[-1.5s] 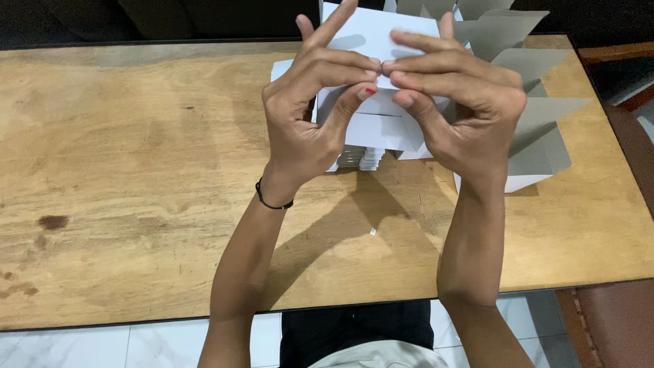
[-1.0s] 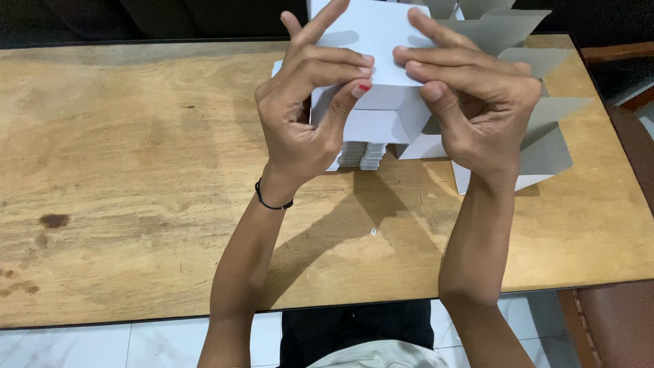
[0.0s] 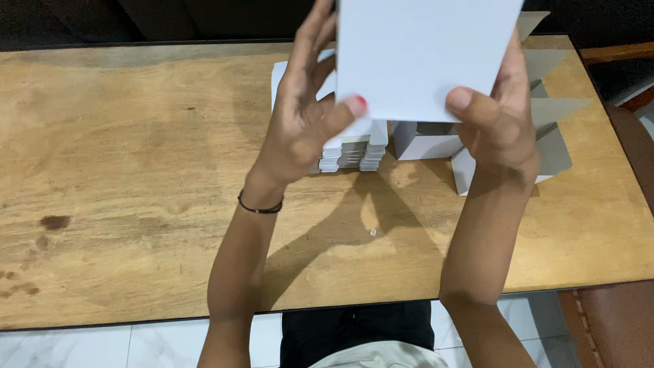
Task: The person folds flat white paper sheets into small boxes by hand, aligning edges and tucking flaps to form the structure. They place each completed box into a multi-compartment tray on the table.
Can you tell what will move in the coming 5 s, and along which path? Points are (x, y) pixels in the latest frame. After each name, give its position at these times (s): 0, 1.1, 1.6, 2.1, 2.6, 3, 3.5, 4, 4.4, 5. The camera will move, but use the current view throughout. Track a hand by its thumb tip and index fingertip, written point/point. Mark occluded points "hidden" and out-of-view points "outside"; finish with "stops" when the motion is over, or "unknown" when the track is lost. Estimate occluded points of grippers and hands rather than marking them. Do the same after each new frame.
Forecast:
white paper box: (424, 59) (366, 98) (340, 112) (325, 99) (330, 94) (323, 86) (334, 67) (332, 94) (330, 101) (331, 101)
left hand: (361, 104)/(324, 4) (358, 127)/(338, 101) (333, 174)/(339, 150) (301, 120)/(312, 71) (291, 125)/(324, 74) (327, 118)/(335, 93) (285, 99)/(285, 41) (309, 66)/(312, 71) (314, 70)/(314, 83) (316, 68)/(310, 88)
right hand: (456, 97)/(470, 16) (380, 151)/(394, 52) (385, 182)/(407, 24) (355, 139)/(393, 21) (359, 152)/(398, 24) (384, 167)/(411, 13) (385, 173)/(430, 42) (359, 159)/(357, 153) (337, 178)/(331, 155) (335, 158)/(335, 162)

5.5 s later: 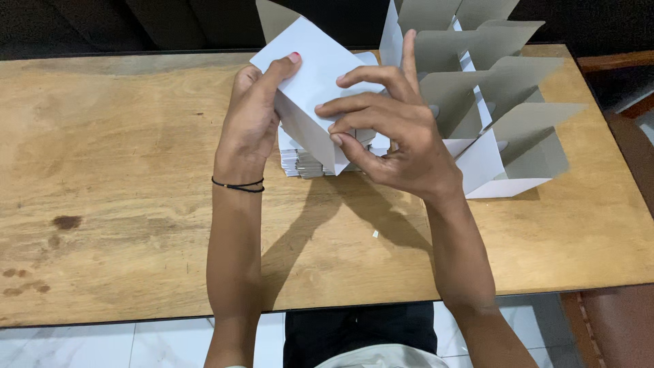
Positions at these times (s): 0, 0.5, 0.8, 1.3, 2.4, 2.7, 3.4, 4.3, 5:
white paper box: (319, 90) (315, 80) (334, 99) (399, 80) (390, 80) (449, 101) (499, 173) (492, 170) (478, 160)
left hand: (297, 59)/(292, 76) (295, 57)/(302, 54) (322, 92)/(314, 100) (321, 86)/(246, 0) (362, 114)/(316, 23) (395, 135)/(364, 58) (437, 205)/(424, 161) (426, 202)/(415, 157) (409, 201)/(402, 153)
right hand: (330, 131)/(335, 139) (347, 135)/(370, 124) (378, 106)/(376, 53) (471, 85)/(433, 70) (452, 63)/(424, 32) (455, 121)/(476, 28) (475, 201)/(497, 174) (471, 197)/(499, 183) (464, 177)/(475, 173)

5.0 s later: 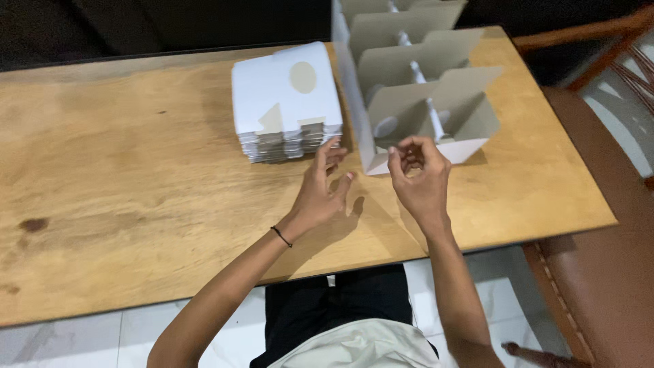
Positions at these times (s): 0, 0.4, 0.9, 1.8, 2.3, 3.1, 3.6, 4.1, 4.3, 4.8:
white paper box: (285, 90) (285, 90) (285, 90) (285, 90) (285, 90) (285, 90) (285, 90) (271, 100) (279, 100) (292, 43)
tray-like group of open white boxes: (414, 63) (414, 63) (414, 63) (414, 63) (371, 56) (393, 46) (413, 42) stops
left hand: (350, 184)/(337, 141) (248, 108)/(235, 87) (245, 100)/(221, 95) (221, 108)/(205, 91) (220, 111)/(204, 93) (212, 108)/(200, 93) (217, 108)/(205, 93) (208, 92)/(206, 81) (220, 92)/(214, 74) (189, 50)/(239, 48)
right hand: (394, 155)/(402, 150) (313, 103)/(325, 92) (293, 90)/(306, 91) (315, 86)/(307, 82) (301, 45)/(299, 33) (319, 24)/(329, 20) (319, 33)/(326, 31) (290, 88)/(308, 89) (306, 85)/(315, 92) (331, 31)/(323, 44)

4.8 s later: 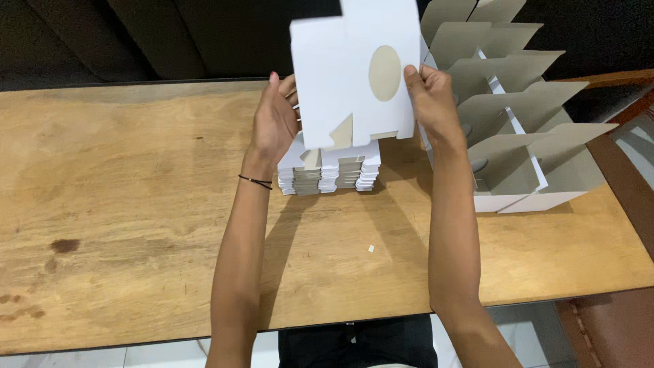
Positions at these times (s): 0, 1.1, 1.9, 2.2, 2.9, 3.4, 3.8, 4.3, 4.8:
white paper box: (356, 74) (357, 63) (372, 110) (364, 96) (364, 101) (360, 70) (364, 59) (352, 75) (342, 84)
left hand: (272, 78)/(313, 78) (334, 114)/(339, 100) (342, 133)/(340, 69) (331, 130)/(331, 99) (292, 83)/(286, 115) (284, 81)/(288, 110) (291, 80)/(294, 107) (329, 100)/(289, 57) (314, 80)/(323, 68)
right hand: (407, 70)/(395, 80) (339, 109)/(377, 76) (399, 161)/(369, 85) (377, 130)/(388, 90) (440, 68)/(412, 76) (443, 67)/(423, 93) (437, 67)/(424, 100) (395, 104)/(394, 43) (363, 153)/(358, 101)

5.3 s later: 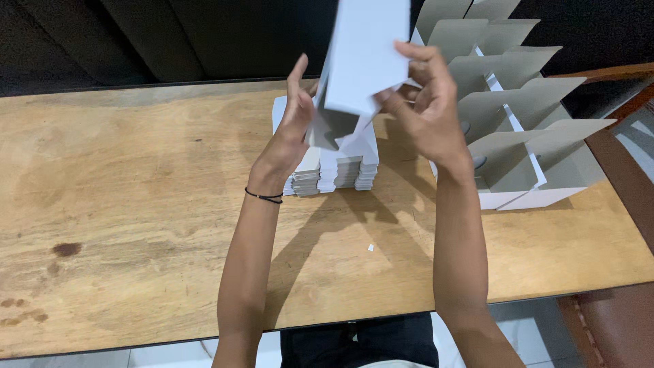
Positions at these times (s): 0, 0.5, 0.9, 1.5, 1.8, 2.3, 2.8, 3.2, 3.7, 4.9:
white paper box: (360, 70) (378, 54) (349, 60) (326, 74) (349, 67) (363, 94) (362, 106) (361, 108) (369, 79) (365, 75)
left hand: (301, 101)/(305, 61) (332, 105)/(325, 56) (333, 94)/(297, 59) (311, 106)/(285, 54) (319, 96)/(268, 35) (340, 96)/(349, 100) (360, 109)/(356, 125) (358, 110)/(359, 121) (355, 112)/(333, 136) (353, 123)/(298, 67)
right hand: (380, 95)/(398, 56) (434, 65)/(445, 45) (385, 81)/(407, 70) (345, 116)/(341, 101) (371, 89)/(364, 92) (388, 96)/(379, 98) (379, 109)/(369, 105) (376, 110)/(371, 115) (404, 105)/(406, 115) (376, 130)/(376, 120)

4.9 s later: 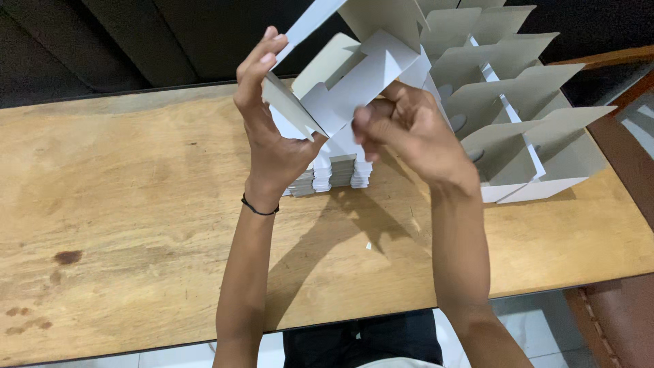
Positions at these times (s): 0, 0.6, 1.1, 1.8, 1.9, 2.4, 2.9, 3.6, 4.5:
white paper box: (345, 72) (319, 62) (362, 77) (351, 85) (354, 85) (363, 87) (370, 91) (370, 95) (363, 88)
left hand: (335, 121)/(272, 66) (337, 118)/(245, 47) (356, 131)/(305, 51) (342, 130)/(308, 59) (345, 133)/(317, 66) (349, 135)/(335, 82) (365, 145)/(353, 92) (367, 145)/(348, 90) (360, 142)/(323, 75)
right hand: (361, 128)/(361, 116) (385, 124)/(391, 104) (339, 131)/(341, 130) (407, 87)/(403, 63) (423, 89)/(382, 71) (424, 85)/(445, 51) (407, 92)/(423, 73) (426, 58)/(422, 62) (425, 52)/(416, 71)

